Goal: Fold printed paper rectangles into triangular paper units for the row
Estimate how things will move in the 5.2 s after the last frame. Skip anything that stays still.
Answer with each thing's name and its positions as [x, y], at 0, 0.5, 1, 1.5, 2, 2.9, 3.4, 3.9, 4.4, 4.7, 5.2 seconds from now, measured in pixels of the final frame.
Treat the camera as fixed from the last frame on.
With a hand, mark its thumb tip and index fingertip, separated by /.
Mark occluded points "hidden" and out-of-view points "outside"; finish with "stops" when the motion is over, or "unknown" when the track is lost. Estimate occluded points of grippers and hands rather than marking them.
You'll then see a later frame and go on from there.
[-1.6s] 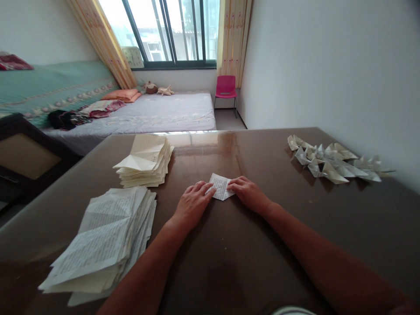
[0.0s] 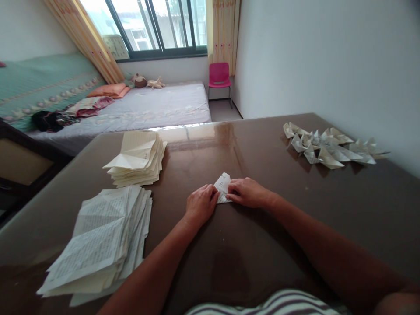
folded white printed paper: [222, 188] [223, 188] [224, 188] [224, 188] [224, 188] [225, 189] [225, 189] [225, 188] [231, 207] [230, 205] [226, 192]
left hand: [218, 193]/[216, 196] [219, 192]/[215, 195] [219, 194]/[217, 191] [226, 199]/[233, 195] [224, 198]/[232, 196] [222, 197]/[229, 194] [220, 195]/[226, 190] [217, 192]/[218, 186] [214, 194]/[227, 193] [221, 195]/[223, 192] [216, 191]/[220, 189]
right hand: [227, 197]/[233, 198] [227, 197]/[233, 197] [231, 196]/[227, 191] [234, 192]/[228, 192] [232, 199]/[231, 196] [238, 187]/[232, 189] [228, 189]/[228, 178] [227, 194]/[223, 172] [234, 199]/[221, 186] [229, 195]/[222, 185] [224, 182]/[224, 182]

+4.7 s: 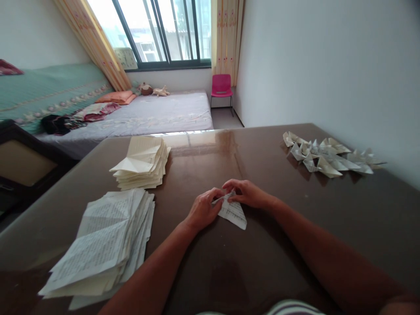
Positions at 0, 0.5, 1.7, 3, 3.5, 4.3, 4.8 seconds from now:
folded white printed paper: [232, 210] [228, 197] stops
left hand: [223, 200]/[224, 197] [218, 197]/[221, 195] [218, 205]/[219, 204] [217, 194]/[211, 197] [223, 204]/[229, 198] [223, 208]/[228, 198] [218, 208]/[217, 205]
right hand: [230, 200]/[224, 190] [226, 188]/[226, 187] [236, 204]/[230, 199] [238, 191]/[245, 195] [238, 191]/[245, 194] [246, 209]/[237, 197] [246, 205]/[240, 198]

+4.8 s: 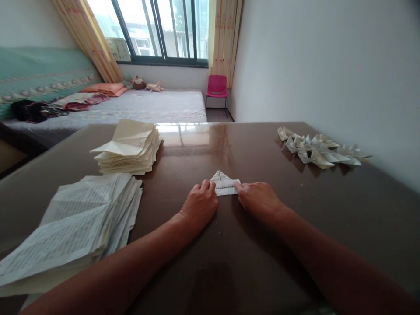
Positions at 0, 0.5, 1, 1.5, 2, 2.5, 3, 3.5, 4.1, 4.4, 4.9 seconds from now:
folded white printed paper: [223, 184] [224, 183] [225, 184] [226, 183] [222, 168] [225, 185] [223, 189] [220, 189] stops
left hand: [212, 196]/[211, 194] [216, 195]/[220, 187] [215, 195]/[218, 190] [217, 194]/[220, 187] [229, 195]/[226, 176] [214, 186]/[210, 193] [206, 201]/[220, 191] [197, 186]/[204, 183] [209, 189]/[206, 188] [209, 191]/[209, 185] [208, 193]/[209, 192]
right hand: [242, 193]/[235, 187] [242, 193]/[235, 187] [237, 185]/[242, 181] [238, 180]/[240, 180] [236, 183]/[229, 168] [235, 191]/[227, 184] [227, 201]/[225, 184] [224, 202]/[216, 192] stops

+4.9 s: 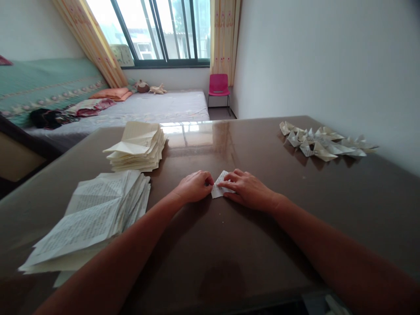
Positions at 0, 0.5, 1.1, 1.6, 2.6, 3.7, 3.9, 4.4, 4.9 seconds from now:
folded white printed paper: [222, 185] [222, 185] [222, 185] [222, 183] [224, 182] [230, 181] stops
left hand: [211, 187]/[212, 186] [210, 189]/[210, 190] [213, 186]/[212, 181] [215, 186]/[215, 186] [216, 198]/[218, 196] [242, 201]/[246, 188] stops
right hand: [226, 195]/[217, 186] [224, 196]/[217, 187] [224, 195]/[216, 185] [225, 194]/[217, 186] [232, 186]/[218, 183] [245, 181]/[245, 181] stops

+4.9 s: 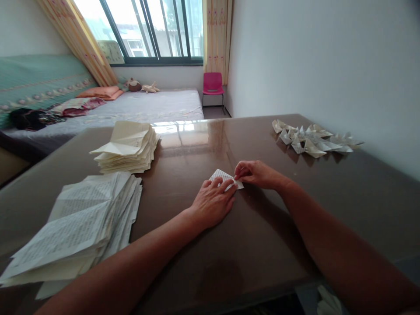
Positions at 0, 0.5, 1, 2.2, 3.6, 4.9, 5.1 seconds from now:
left hand: [234, 199]/[239, 187] [234, 199]/[239, 185] [216, 188]/[220, 184] [217, 197]/[212, 192] [210, 183]/[213, 179] [219, 192]/[227, 184] [218, 193]/[224, 184]
right hand: [241, 181]/[238, 177] [245, 179]/[236, 176] [240, 188]/[236, 183] [235, 184]/[236, 186] [235, 179]/[236, 177] [232, 184]/[231, 186] [239, 187]/[235, 186]

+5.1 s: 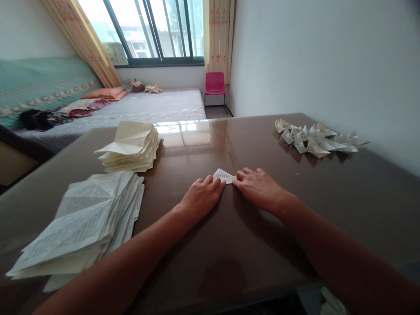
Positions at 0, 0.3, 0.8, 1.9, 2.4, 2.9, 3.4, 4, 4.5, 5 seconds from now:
left hand: [218, 192]/[225, 183] [212, 192]/[214, 188] [207, 192]/[207, 192] [216, 187]/[217, 186] [216, 186]/[217, 186] [217, 188]/[218, 189] [218, 189]/[218, 189] [217, 188]/[218, 189] [212, 182]/[213, 183] [213, 188]/[206, 183]
right hand: [240, 187]/[236, 186] [246, 186]/[243, 187] [242, 184]/[239, 185] [242, 177]/[240, 178] [241, 175]/[239, 177] [235, 177]/[237, 181] [235, 175]/[236, 181] [237, 179]/[243, 185] [226, 183]/[223, 182] [227, 183]/[224, 182]

